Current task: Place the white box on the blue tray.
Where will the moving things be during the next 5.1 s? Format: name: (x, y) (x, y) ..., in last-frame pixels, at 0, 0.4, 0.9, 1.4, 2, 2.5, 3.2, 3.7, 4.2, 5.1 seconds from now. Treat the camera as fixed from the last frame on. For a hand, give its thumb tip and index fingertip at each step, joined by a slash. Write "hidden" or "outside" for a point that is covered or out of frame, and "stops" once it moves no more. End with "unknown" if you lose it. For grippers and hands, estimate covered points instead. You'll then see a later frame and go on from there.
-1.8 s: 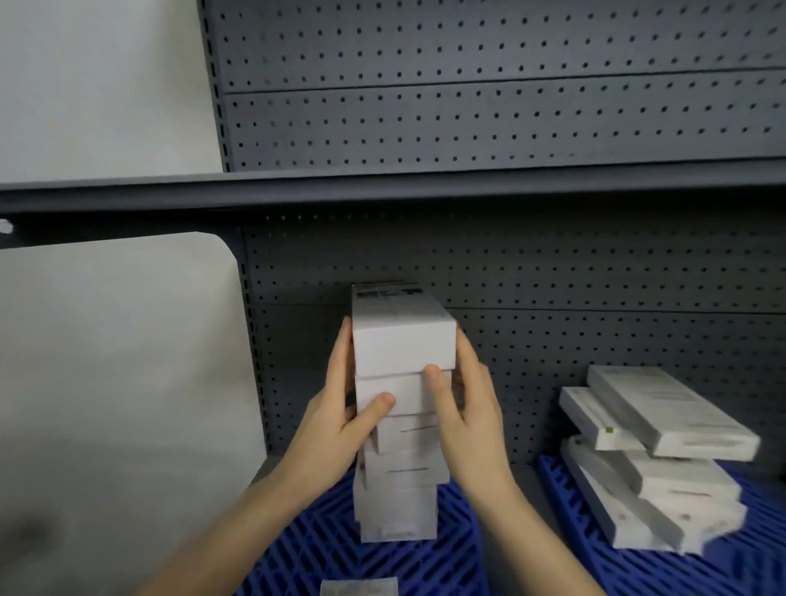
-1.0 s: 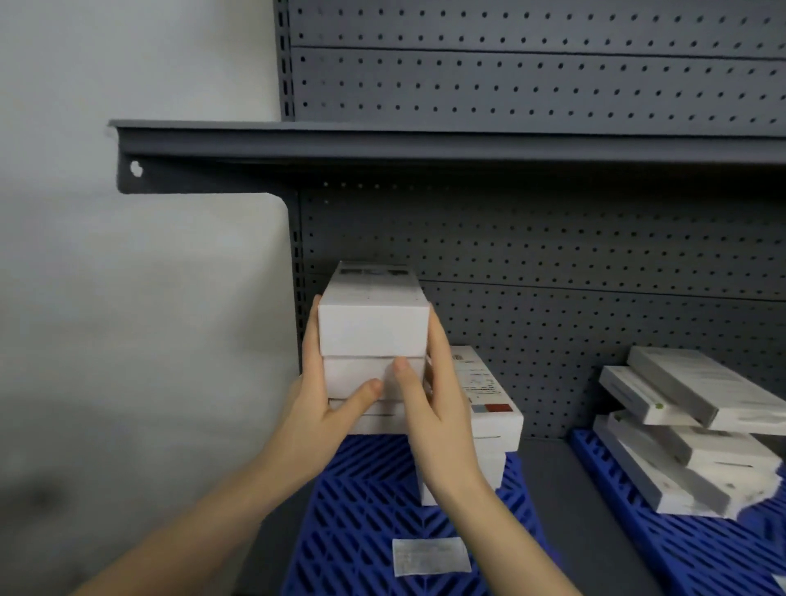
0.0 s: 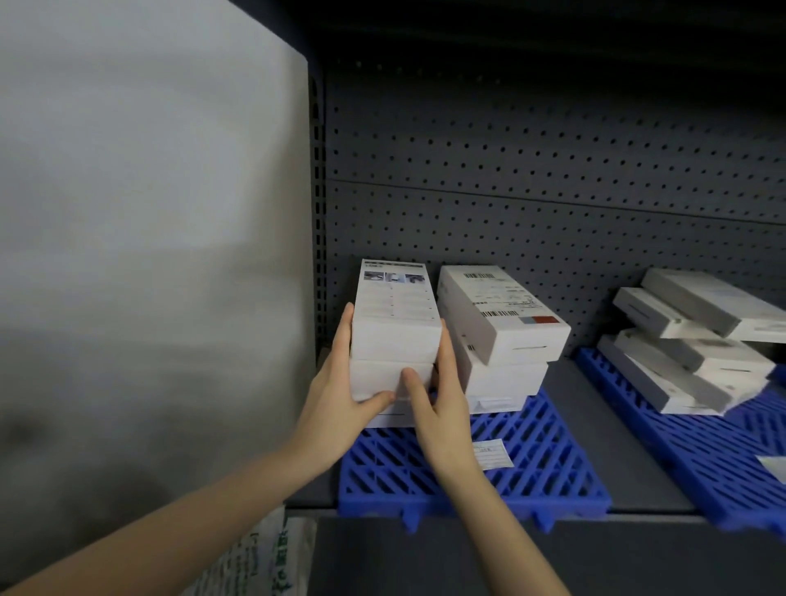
stack of white boxes with printed pictures: (394, 340) (397, 342) (393, 342) (392, 342) (374, 342) stops
stack of white boxes with red label: (500, 338) (500, 338) (500, 338) (500, 338) (500, 338) (508, 337) (541, 349) (536, 348) (528, 346) (523, 344)
left hand: (396, 392)/(349, 302) (378, 393)/(351, 307) (373, 396)/(362, 317) (380, 399)/(366, 314) (517, 390)/(499, 306) (506, 382)/(501, 321) (531, 400)/(529, 333) (526, 408)/(545, 340) (509, 397)/(530, 330) (528, 402)/(512, 326)
right hand: (408, 367)/(441, 317) (398, 378)/(443, 321) (402, 385)/(439, 327) (403, 385)/(439, 328) (568, 370)/(628, 327) (538, 375)/(566, 322) (580, 386)/(624, 337) (580, 387)/(620, 339) (571, 390)/(607, 343) (569, 388)/(624, 338)

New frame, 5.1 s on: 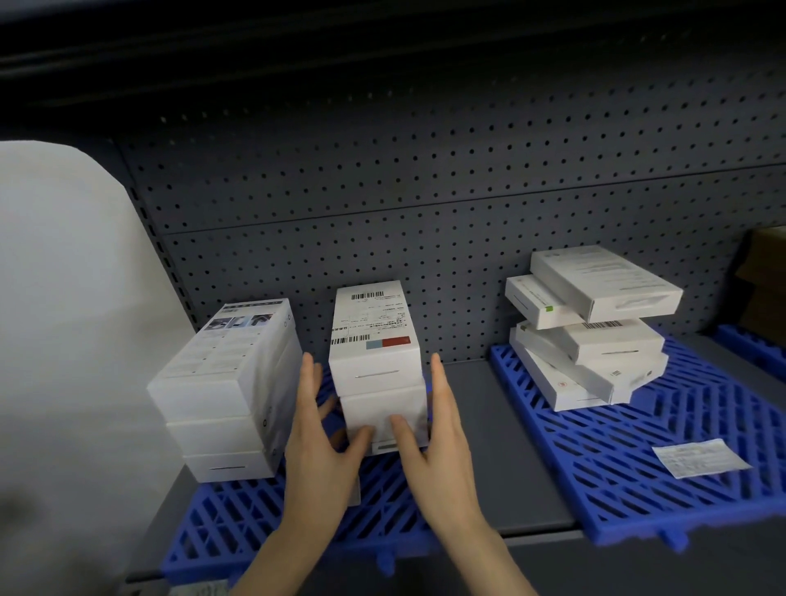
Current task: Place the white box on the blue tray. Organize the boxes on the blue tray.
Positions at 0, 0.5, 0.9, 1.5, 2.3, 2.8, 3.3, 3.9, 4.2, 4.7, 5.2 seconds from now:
stack of flat white boxes with barcodes: (589, 362) (589, 362) (589, 362) (589, 362) (581, 370) (580, 385) stops
left hand: (371, 431)/(310, 360) (374, 424)/(330, 353) (387, 399)/(329, 348) (617, 400)/(563, 325) (593, 396)/(565, 337) (586, 418)/(573, 353) (584, 404)/(597, 355) (572, 411)/(575, 364) (579, 409)/(565, 367) (567, 403)/(559, 364) (573, 403)/(565, 364)
right hand: (393, 413)/(438, 350) (391, 423)/(436, 357) (433, 411)/(475, 346) (642, 361)/(707, 317) (641, 386)/(648, 338) (661, 410)/(657, 359) (643, 410)/(648, 346) (648, 420)/(665, 354) stops

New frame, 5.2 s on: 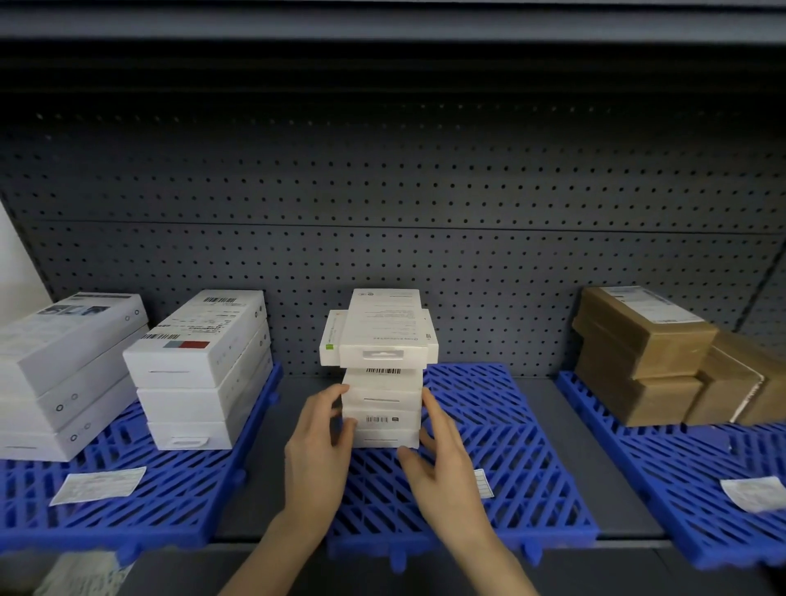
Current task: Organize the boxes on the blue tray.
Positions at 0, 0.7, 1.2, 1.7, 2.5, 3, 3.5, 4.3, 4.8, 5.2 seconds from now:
stack of flat white boxes with barcodes: (383, 406) (383, 387) (383, 387) (383, 387) (383, 387) (383, 387) (383, 387) (383, 387) (384, 381) (378, 384)
pair of flat white boxes with grey text: (383, 329) (388, 325) (517, 323) (529, 395) (534, 405) (512, 395) (514, 388) (511, 380) stops
left hand: (355, 424)/(348, 386) (371, 367)/(332, 319) (503, 388)/(469, 319) (563, 464)/(508, 397) (534, 451)/(520, 386) (494, 430)/(505, 393) (493, 428)/(503, 384) (489, 413)/(491, 371) (384, 413)/(361, 369) (371, 428)/(362, 386)
right hand: (400, 448)/(425, 389) (414, 348)/(437, 313) (546, 367)/(575, 324) (554, 416)/(558, 384) (554, 463)/(575, 402) (548, 440)/(550, 391) (542, 439)/(556, 381) (532, 435)/(552, 375) (425, 440)/(431, 379) (408, 447)/(423, 382)

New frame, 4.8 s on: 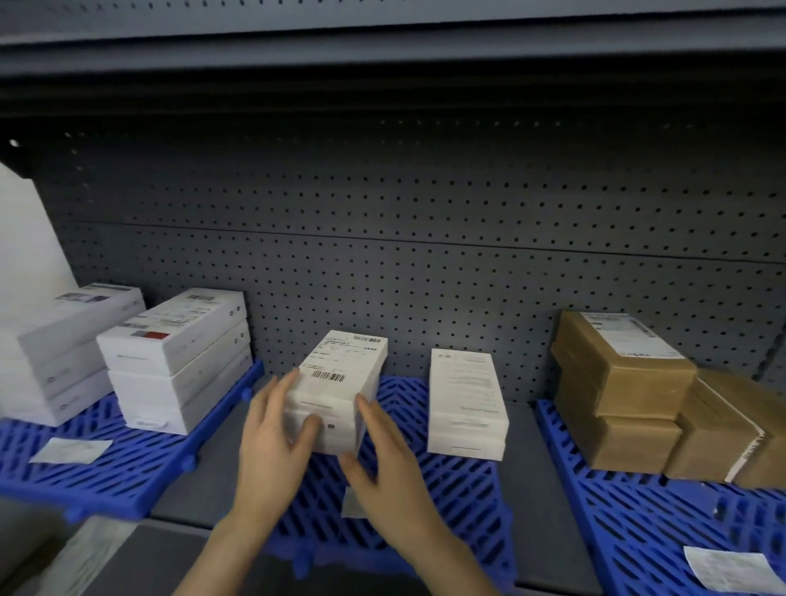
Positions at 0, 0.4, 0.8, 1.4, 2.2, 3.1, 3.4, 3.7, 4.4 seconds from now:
brown cardboard box with large white label: (715, 430) (715, 430) (715, 430) (715, 430) (715, 430) (727, 410) (686, 400) (685, 401) outside
small brown cardboard box: (764, 424) (764, 424) (764, 424) (764, 424) (764, 424) (766, 423) (754, 419) (761, 425) outside
left hand: (314, 418)/(298, 373) (302, 432)/(296, 389) (340, 408)/(331, 370) (700, 447)/(621, 373) (616, 440)/(589, 374) outside (752, 441)/(719, 382) (750, 434)/(718, 395) outside
right hand: (339, 450)/(356, 389) (327, 455)/(353, 392) (380, 447)/(409, 383) (729, 439)/(752, 386) (663, 448)/(676, 398) outside outside outside outside

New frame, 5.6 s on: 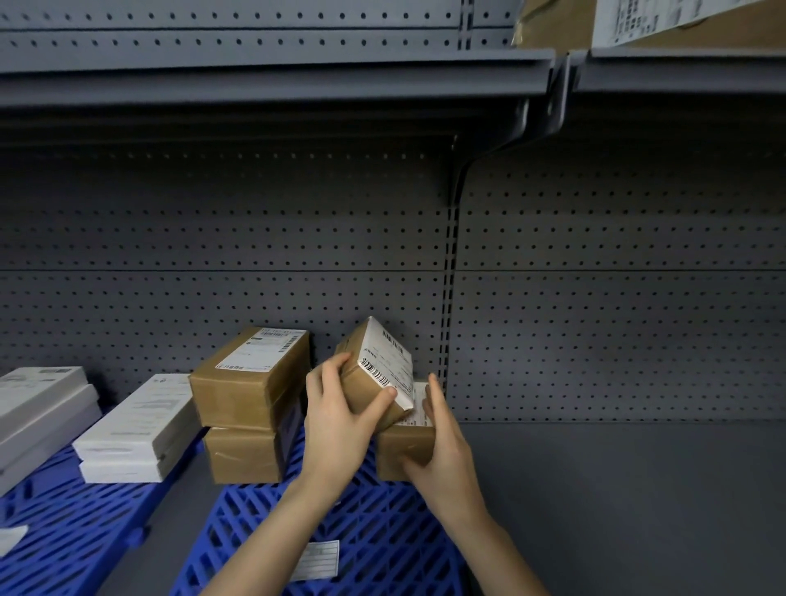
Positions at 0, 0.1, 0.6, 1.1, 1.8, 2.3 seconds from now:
brown cardboard box with large white label: (375, 372) (373, 372) (402, 377) stops
small brown cardboard box: (405, 442) (408, 441) (422, 444) (408, 446) stops
left hand: (395, 391)/(352, 351) (392, 390)/(348, 352) (415, 423)/(368, 358) (408, 442)/(370, 373) (207, 421)/(159, 390) (213, 456)/(195, 409)
right hand: (399, 453)/(433, 374) (402, 451)/(434, 376) (393, 444)/(442, 365) (391, 449)/(448, 363) (278, 450)/(308, 377) (238, 471)/(282, 407)

